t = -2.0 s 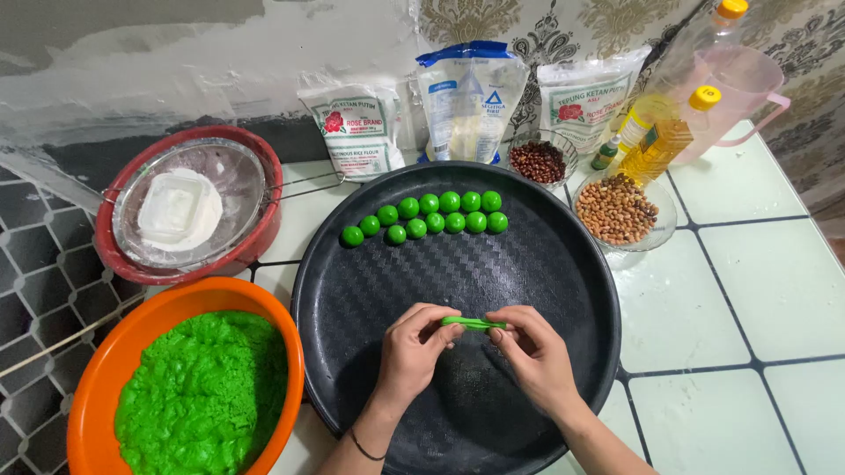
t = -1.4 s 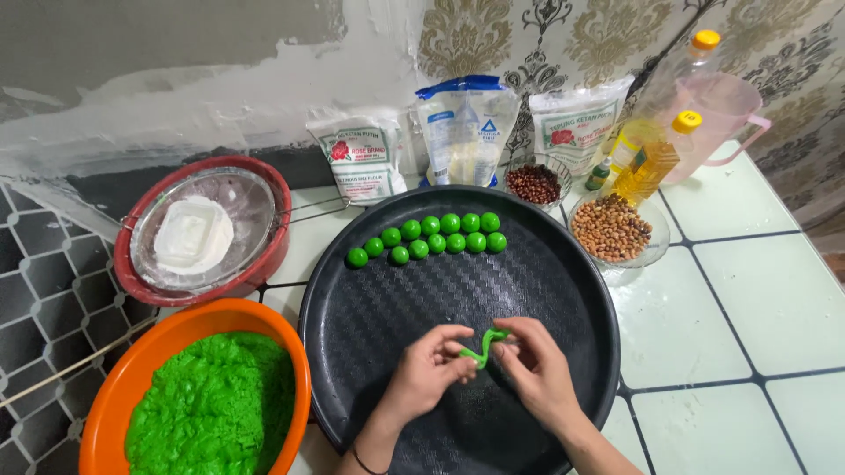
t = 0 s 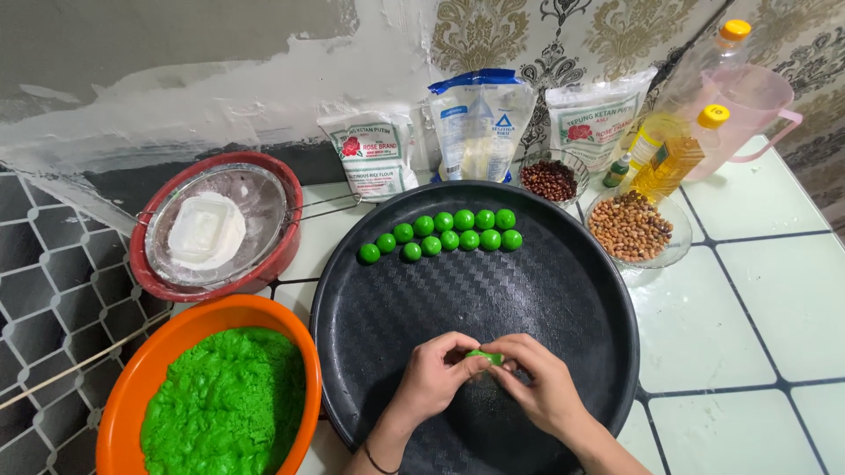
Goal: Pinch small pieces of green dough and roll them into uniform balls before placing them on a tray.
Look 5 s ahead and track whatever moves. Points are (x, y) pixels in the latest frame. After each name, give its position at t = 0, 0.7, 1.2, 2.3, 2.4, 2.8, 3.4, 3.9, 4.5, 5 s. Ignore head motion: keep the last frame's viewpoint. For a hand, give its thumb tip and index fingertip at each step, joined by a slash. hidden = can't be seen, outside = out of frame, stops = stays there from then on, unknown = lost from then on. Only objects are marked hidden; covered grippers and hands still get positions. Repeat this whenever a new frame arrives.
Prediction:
small piece of green dough: (485, 358) (490, 355) (485, 358) (490, 343) (484, 349) (485, 357) (483, 362) (489, 339) (482, 352) (488, 365)
left hand: (488, 361)/(482, 355) (485, 358)/(487, 351) (481, 360)/(481, 355) (486, 366)/(481, 325) (489, 367)/(483, 328) (488, 358)/(483, 362) (486, 364)/(480, 361) (476, 353)/(478, 335) (485, 361)/(482, 343) (486, 359)/(485, 351)
right hand: (492, 368)/(483, 352) (493, 366)/(485, 344) (487, 373)/(480, 349) (515, 347)/(508, 327) (498, 367)/(487, 340) (492, 371)/(481, 349) (491, 378)/(474, 358) (511, 348)/(506, 332) (488, 372)/(482, 345) (497, 367)/(486, 345)

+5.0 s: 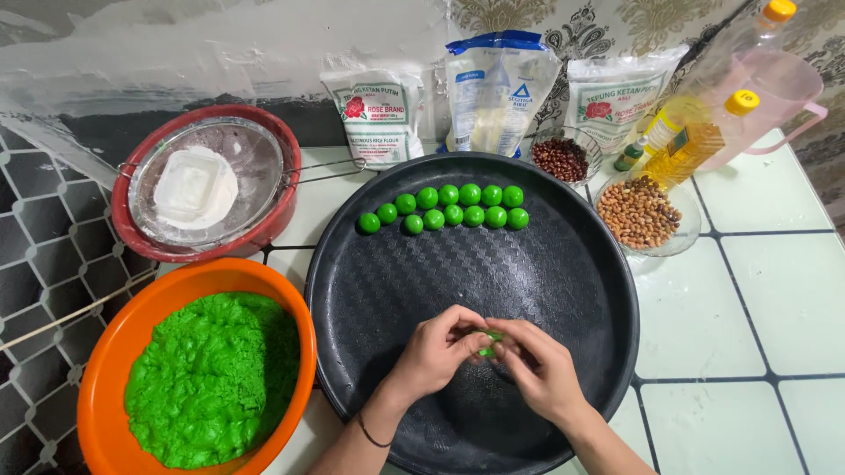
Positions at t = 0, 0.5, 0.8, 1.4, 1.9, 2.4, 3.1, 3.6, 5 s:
small piece of green dough: (488, 344) (488, 338) (488, 333) (494, 330) (503, 336) (493, 336) (493, 336) (492, 330) (501, 305)
left hand: (487, 339)/(486, 331) (498, 352)/(482, 338) (484, 335)/(482, 331) (478, 336)/(485, 317) (492, 356)/(492, 317) (491, 353)/(489, 319) (490, 340)/(482, 335) (491, 340)/(486, 326) (466, 317)/(467, 304)
right hand: (498, 347)/(488, 324) (498, 345)/(487, 331) (509, 333)/(498, 321) (515, 329)/(509, 318) (514, 329)/(515, 313) (500, 351)/(493, 320) (489, 350)/(485, 326) (502, 339)/(491, 320) (543, 315)/(545, 288)

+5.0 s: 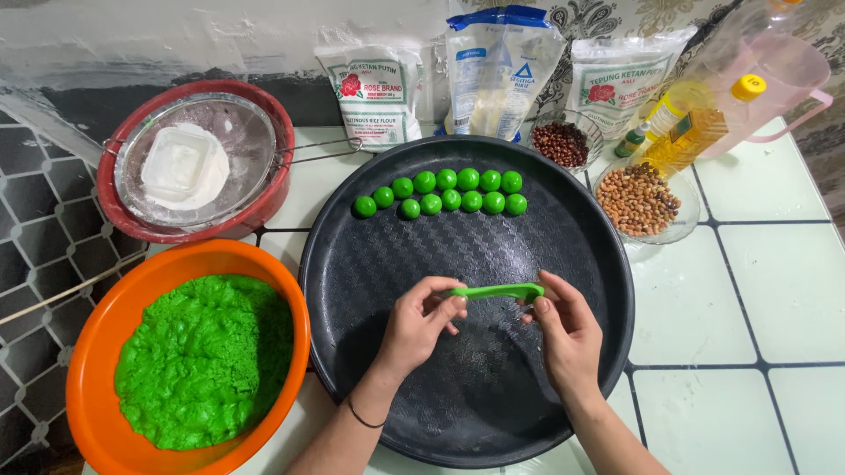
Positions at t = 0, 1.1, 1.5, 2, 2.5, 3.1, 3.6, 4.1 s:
small piece of green dough: (498, 290) (476, 309) (479, 317) (485, 315) (478, 326) (487, 303) (495, 318) (486, 317)
left hand: (463, 302)/(463, 289) (472, 319)/(469, 307) (478, 320)/(473, 308) (485, 331)/(486, 301) (489, 331)/(481, 327) (466, 306)/(475, 293) (492, 342)/(490, 295) (484, 325)/(479, 315)
right hand: (539, 301)/(543, 274) (498, 333)/(482, 321) (497, 340)/(492, 308) (494, 329)/(491, 307) (484, 342)/(475, 319) (514, 311)/(508, 298) (512, 333)/(502, 303) (498, 331)/(494, 294)

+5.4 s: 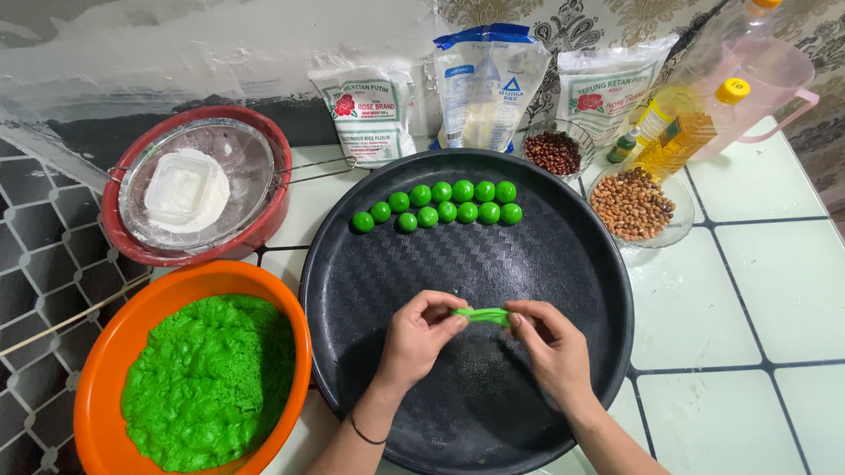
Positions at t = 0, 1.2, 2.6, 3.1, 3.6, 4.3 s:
small piece of green dough: (482, 315) (455, 318) hidden hidden hidden hidden
round black tray: (466, 311) (466, 311) (465, 325) (470, 358) stops
left hand: (466, 321)/(462, 306) (461, 315)/(469, 303) (410, 304)/(433, 317) (452, 313)/(500, 274) (406, 314)/(480, 250) (417, 356)/(478, 309)
right hand: (513, 319)/(508, 308) (518, 332)/(507, 306) (619, 352)/(626, 317) (450, 433)/(446, 328) (411, 449)/(383, 375) (445, 417)/(418, 355)

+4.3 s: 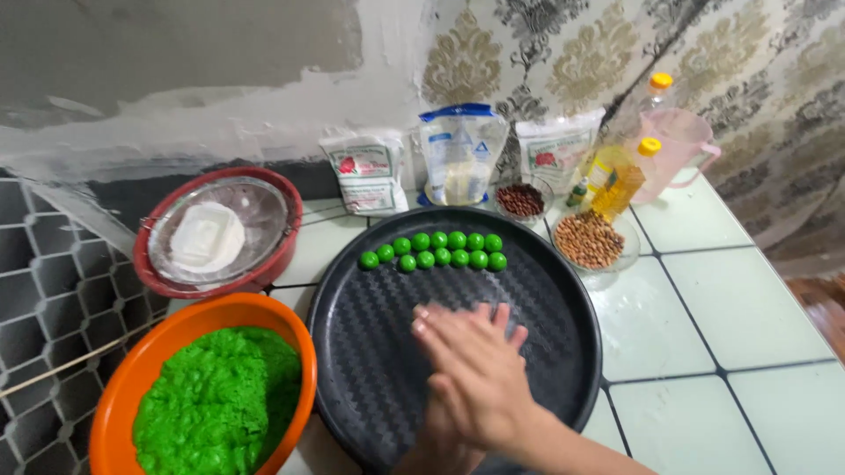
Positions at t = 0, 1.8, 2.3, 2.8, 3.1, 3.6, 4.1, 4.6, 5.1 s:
left hand: (413, 355)/(464, 314) (481, 377)/(505, 347) (515, 373)/(511, 343) (486, 364)/(517, 336) (439, 322)/(494, 303) (462, 354)/(432, 331) (411, 337)/(458, 293) (430, 340)/(484, 313) (416, 343)/(453, 302)
right hand: (438, 382)/(415, 336) (509, 436)/(480, 376) (495, 439)/(473, 380) (489, 400)/(470, 360) (456, 414)/(433, 374) (452, 415)/(420, 375) (433, 435)/(409, 380) (435, 454)/(417, 367) (441, 437)/(415, 356)

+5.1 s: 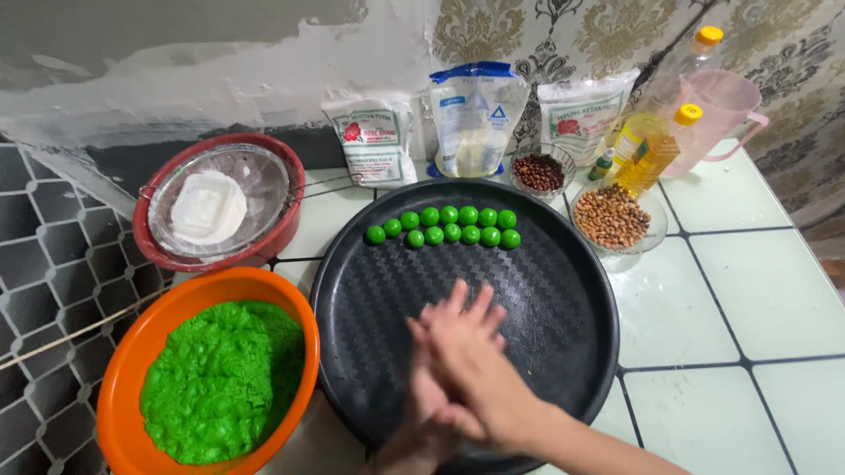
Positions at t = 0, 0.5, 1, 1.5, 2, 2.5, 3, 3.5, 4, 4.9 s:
left hand: (422, 326)/(462, 284) (440, 328)/(485, 296) (424, 328)/(461, 285) (454, 338)/(488, 298) (425, 314)/(474, 280) (456, 335)/(481, 299) (418, 309)/(464, 269) (441, 321)/(490, 282) (415, 303)/(477, 260) (448, 320)/(487, 283)
right hand: (444, 431)/(419, 342) (427, 452)/(415, 352) (437, 444)/(418, 357) (439, 456)/(423, 355) (445, 444)/(424, 365) (435, 437)/(419, 354) (433, 419)/(424, 334) (439, 413)/(433, 328) (461, 401)/(432, 360) (457, 381)/(439, 326)

